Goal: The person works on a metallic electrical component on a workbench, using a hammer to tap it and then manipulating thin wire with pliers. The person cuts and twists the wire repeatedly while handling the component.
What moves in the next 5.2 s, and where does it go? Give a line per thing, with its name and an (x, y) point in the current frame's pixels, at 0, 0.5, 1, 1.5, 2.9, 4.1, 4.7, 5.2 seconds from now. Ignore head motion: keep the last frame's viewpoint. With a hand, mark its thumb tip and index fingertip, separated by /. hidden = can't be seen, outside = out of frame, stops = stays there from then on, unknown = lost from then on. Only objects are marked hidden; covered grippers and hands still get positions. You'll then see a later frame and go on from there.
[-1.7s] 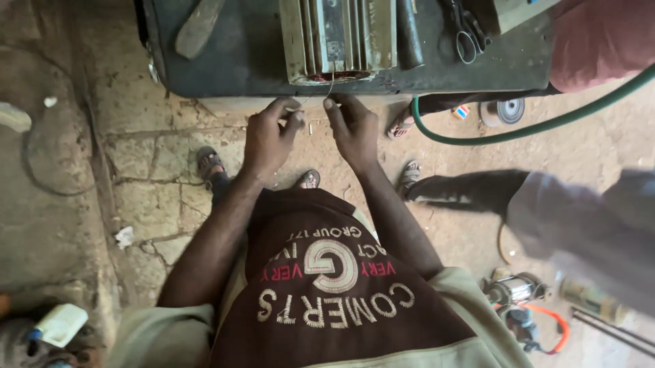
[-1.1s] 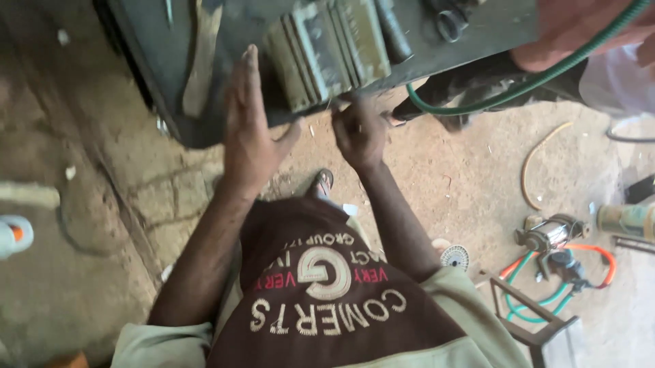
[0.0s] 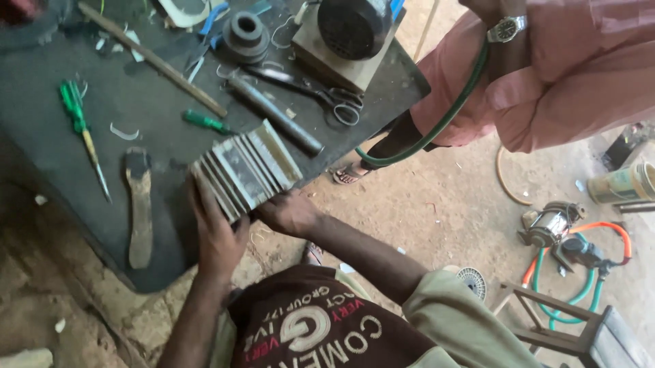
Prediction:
finned metal motor housing: (247, 171) (253, 167) (261, 163) (250, 168) (259, 167) (259, 169) stops
left hand: (246, 209)/(199, 175) (249, 202)/(200, 183) (247, 205)/(200, 180) (253, 207)/(194, 178) (240, 202)/(200, 185) (238, 203)/(205, 180) (244, 203)/(212, 181) (247, 201)/(200, 178)
right hand: (259, 210)/(253, 199) (302, 194)/(297, 188) (281, 194)/(265, 189) (270, 199)/(265, 191) (277, 188)/(290, 186) (279, 185)/(285, 180) (287, 191)/(282, 192) (276, 185)/(287, 173)

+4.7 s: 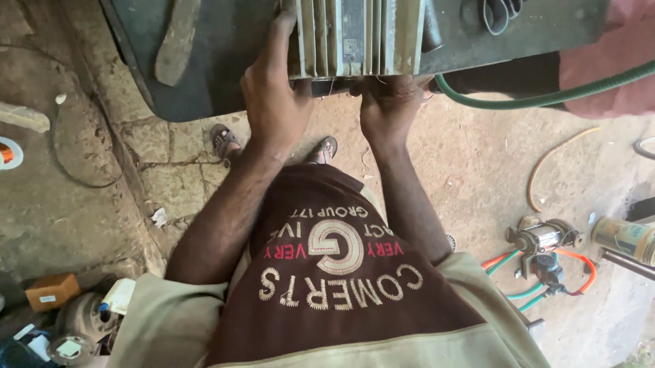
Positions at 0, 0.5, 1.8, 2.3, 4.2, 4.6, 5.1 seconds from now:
finned metal motor housing: (353, 39) (356, 40) (314, 66) (324, 63) (308, 62) (324, 62) (344, 60)
left hand: (311, 71)/(294, 17) (319, 70)/(286, 3) (322, 82)/(319, 67) (320, 85)/(315, 65) (323, 45)/(322, 58) (317, 84)/(323, 88) unknown
right hand: (363, 83)/(360, 82) (360, 69)/(382, 60) (332, 110)/(343, 95) (345, 79)/(339, 65) (350, 124)/(340, 126) (398, 159)/(371, 136) unknown

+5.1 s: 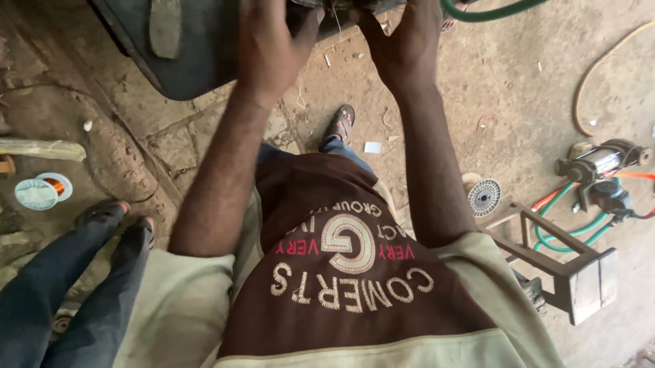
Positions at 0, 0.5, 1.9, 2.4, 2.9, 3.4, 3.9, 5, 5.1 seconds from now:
flat wooden stick with black tip: (165, 29) (165, 29) (165, 29) (165, 29) (165, 29) (165, 29) (165, 29) (165, 29) (181, 29)

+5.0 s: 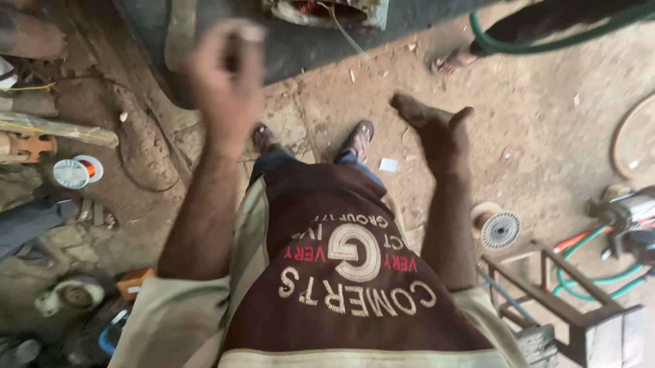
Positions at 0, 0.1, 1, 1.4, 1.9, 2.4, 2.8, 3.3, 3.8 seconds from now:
flat wooden stick with black tip: (179, 36) (194, 39) (305, 61) (296, 58) (295, 59) (282, 55) (276, 57) (307, 112) (332, 84)
thick steel rod: hidden hidden (492, 29) (450, 107) (433, 153) (343, 79) (337, 79) (538, 74) outside
left hand: (258, 28)/(259, 25) (207, 18)/outside (296, 94)/(302, 90) (292, 81)/(294, 82) (292, 76)/(293, 83) (282, 72)/(280, 77) (278, 73)/(277, 76) (293, 133)/(299, 138) (330, 115)/(344, 123)
right hand: (459, 100)/(410, 90) (461, 79)/(432, 80) (440, 64)/(446, 61) (393, 145)/(405, 152) (393, 166)/(400, 174) (344, 136)/(354, 131) (337, 130)/(345, 128) (429, 93)/(448, 90) outside

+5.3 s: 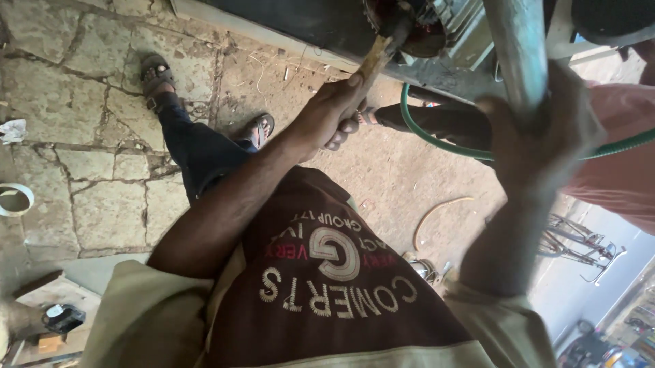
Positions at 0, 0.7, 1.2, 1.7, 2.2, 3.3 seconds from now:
flat wooden stick with black tip: (372, 65) (373, 73) (381, 79) (386, 78) (383, 110) (362, 72)
thick steel rod: (518, 56) (382, 113) (474, 73) (447, 103) (416, 146) (413, 156)
left hand: (353, 75)/(360, 111) (352, 87)/(365, 117) (357, 81)/(373, 117) (366, 85)/(382, 116) (364, 125)/(377, 146) (359, 67)/(343, 96)
right hand: (477, 95)/(530, 62) (408, 159)/(411, 111) (471, 156)/(498, 128) (462, 141)/(467, 115) (424, 186)/(441, 164) (389, 158)/(425, 154)

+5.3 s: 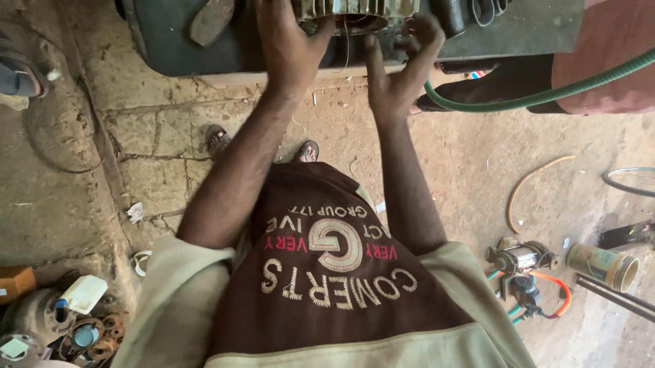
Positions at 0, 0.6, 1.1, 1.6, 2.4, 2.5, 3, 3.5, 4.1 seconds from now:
finned metal motor housing: (355, 14) (360, 11) (342, 24) (349, 15) (347, 14) (346, 16) (346, 22) (345, 22) (344, 28)
left hand: (333, 13)/outside (329, 10)/outside (298, 38)/outside (298, 38)/outside (299, 41)/outside (300, 41)/outside (325, 22)/outside (320, 25)/outside (320, 25)/(297, 1)
right hand: (370, 36)/(418, 13) (355, 21)/(385, 2) (369, 41)/(396, 30) (318, 33)/(340, 8) (316, 23)/(331, 15) (320, 28)/(334, 16) (336, 74)/(379, 33) (324, 87)/(375, 32) (327, 92)/(369, 35)

